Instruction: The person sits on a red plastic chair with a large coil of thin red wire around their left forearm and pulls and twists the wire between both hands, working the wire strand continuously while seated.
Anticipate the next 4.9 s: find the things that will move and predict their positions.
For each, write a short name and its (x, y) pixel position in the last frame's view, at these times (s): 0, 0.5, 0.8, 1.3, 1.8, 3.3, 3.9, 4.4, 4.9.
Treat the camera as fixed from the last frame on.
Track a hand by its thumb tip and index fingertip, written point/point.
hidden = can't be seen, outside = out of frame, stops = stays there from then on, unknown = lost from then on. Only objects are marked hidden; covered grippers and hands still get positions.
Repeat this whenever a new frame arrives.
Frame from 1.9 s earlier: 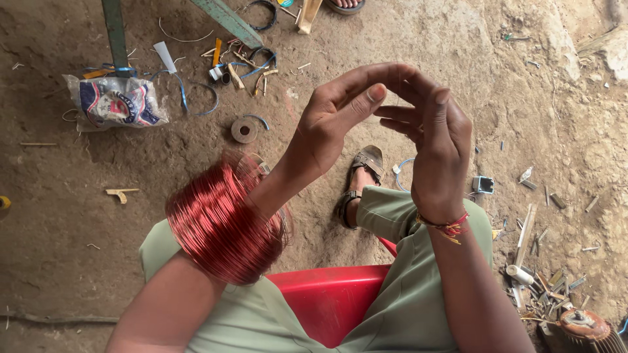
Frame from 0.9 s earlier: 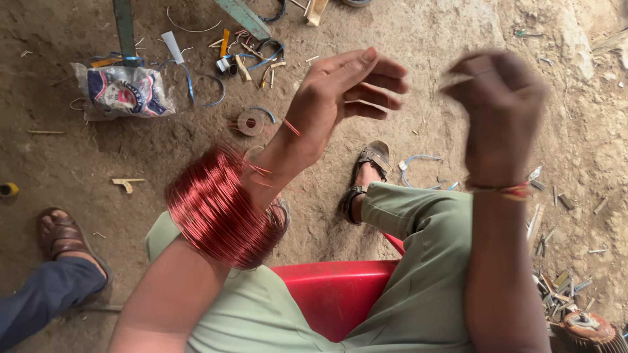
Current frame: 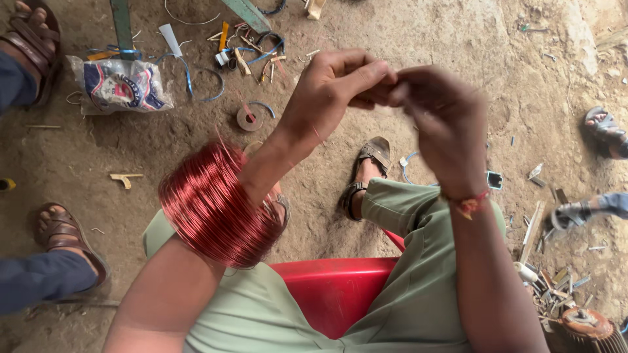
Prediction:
coil of thin red wire: (221, 206) (214, 202) (215, 201) (212, 201) (214, 201) (225, 210) (223, 196) (221, 199) (233, 200)
left hand: (381, 61)/(394, 79) (361, 39)/(390, 83) (373, 43)/(404, 81) (379, 59)/(395, 91) (389, 64)/(414, 91) (394, 128)/(405, 127) (359, 40)/(373, 79) (362, 45)/(401, 75) (366, 50)/(390, 77)
right hand: (404, 92)/(401, 73) (414, 92)/(379, 87) (434, 79)/(411, 53) (434, 87)/(432, 55) (462, 55)/(393, 62) (368, 120)/(359, 115) (371, 112)/(380, 84) (457, 59)/(469, 39) (407, 93)/(391, 102)

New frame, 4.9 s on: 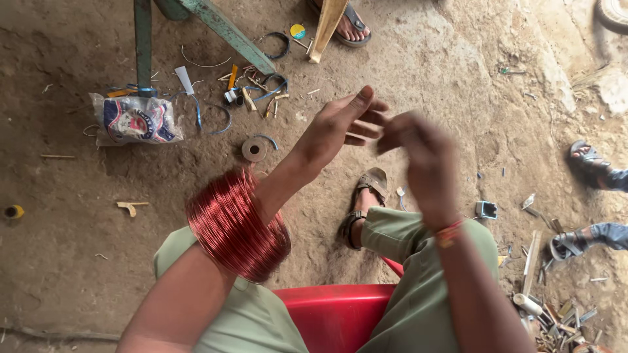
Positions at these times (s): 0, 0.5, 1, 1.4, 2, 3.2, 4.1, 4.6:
coil of thin red wire: (237, 225) (241, 216) (239, 219) (239, 224) (243, 226) (285, 223) (281, 219) (270, 224)
left hand: (362, 89)/(384, 112) (371, 93)/(385, 115) (377, 98)/(385, 107) (376, 99)/(400, 119) (390, 130)/(382, 127) (403, 146)/(395, 94) (412, 121)/(423, 93) (401, 115)/(412, 116)
right hand: (399, 126)/(386, 134) (357, 159)/(354, 142) (394, 126)/(390, 116) (390, 131)/(378, 123) (390, 132)/(381, 127) (407, 132)/(401, 125) (410, 131)/(404, 124) (404, 134)/(397, 125)

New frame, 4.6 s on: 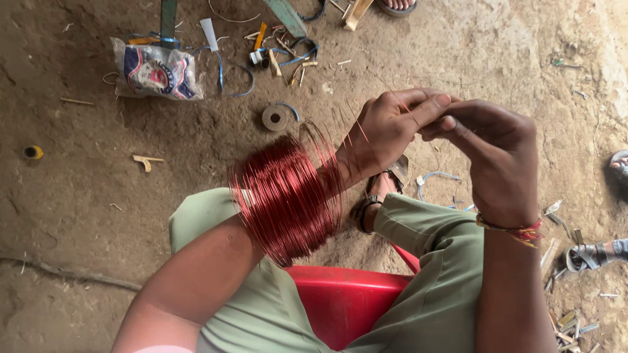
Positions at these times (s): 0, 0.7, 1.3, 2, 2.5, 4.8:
coil of thin red wire: (285, 200) (274, 199) (261, 202) (270, 199) (268, 197) (276, 185)
left hand: (443, 101)/(454, 103) (433, 83)/(455, 76) (426, 79)/(472, 135) (436, 89)/(472, 109) (438, 89)/(479, 118) (432, 62)/(476, 90)
right hand: (445, 122)/(439, 111) (491, 98)/(491, 91) (507, 89)/(496, 84) (449, 108)/(454, 81) (496, 98)/(470, 79) unknown

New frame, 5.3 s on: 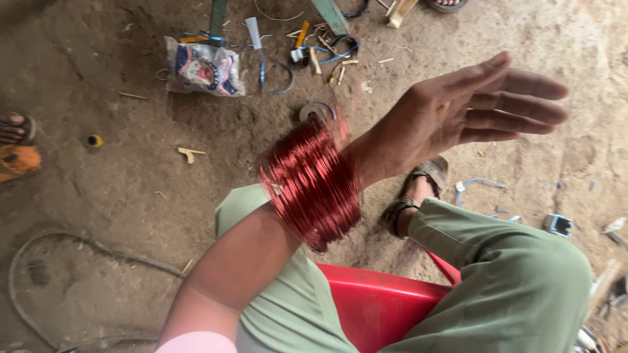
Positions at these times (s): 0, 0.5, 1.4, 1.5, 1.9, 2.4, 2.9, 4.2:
coil of thin red wire: (310, 185) (300, 186) (303, 195) (302, 194) (301, 192) stops
left hand: (495, 58)/(548, 97) (498, 77)/(546, 120) (479, 81)/(533, 117) (479, 87)/(529, 121) (481, 97)/(524, 121) (477, 106)/(512, 126) (472, 97)/(509, 115) (466, 84)/(506, 128)

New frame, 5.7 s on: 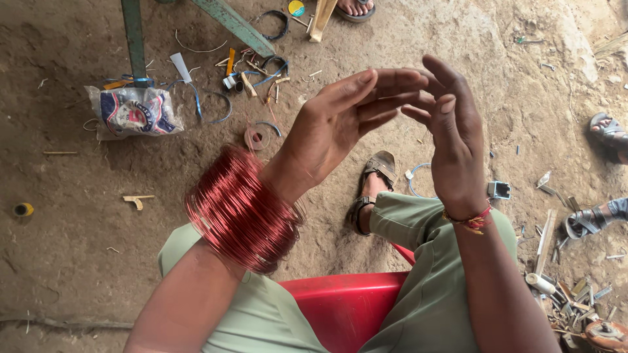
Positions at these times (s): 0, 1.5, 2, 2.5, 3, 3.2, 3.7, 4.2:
left hand: (366, 70)/(411, 75) (353, 65)/(396, 90) (345, 62)/(392, 91) (344, 62)/(372, 104) (342, 61)/(374, 104) (339, 60)/(373, 104) (330, 46)/(404, 67) (329, 52)/(366, 121)
right hand: (450, 94)/(430, 58) (464, 93)/(427, 62) (461, 94)/(421, 64) (466, 89)/(415, 67) (440, 111)/(392, 80) (440, 110)/(390, 82) (446, 104)/(400, 76) (460, 94)/(405, 71)

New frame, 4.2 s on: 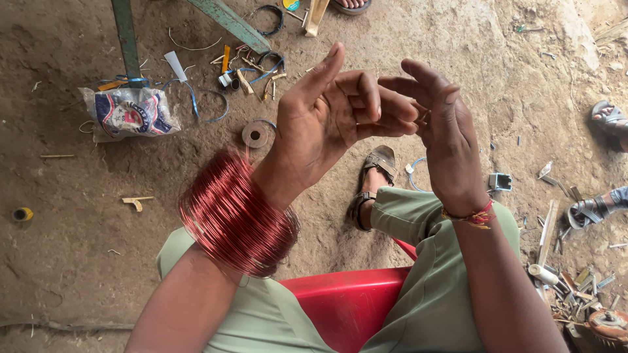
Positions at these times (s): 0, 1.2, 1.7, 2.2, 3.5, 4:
left hand: (324, 46)/(364, 116) (331, 45)/(405, 85) (335, 51)/(375, 113) (338, 46)/(374, 101) (346, 55)/(406, 71) (355, 58)/(393, 105)
right hand: (460, 86)/(403, 64) (470, 75)/(424, 62) (485, 70)/(405, 68) (468, 75)/(422, 61) (491, 71)/(428, 54) (499, 65)/(419, 61)

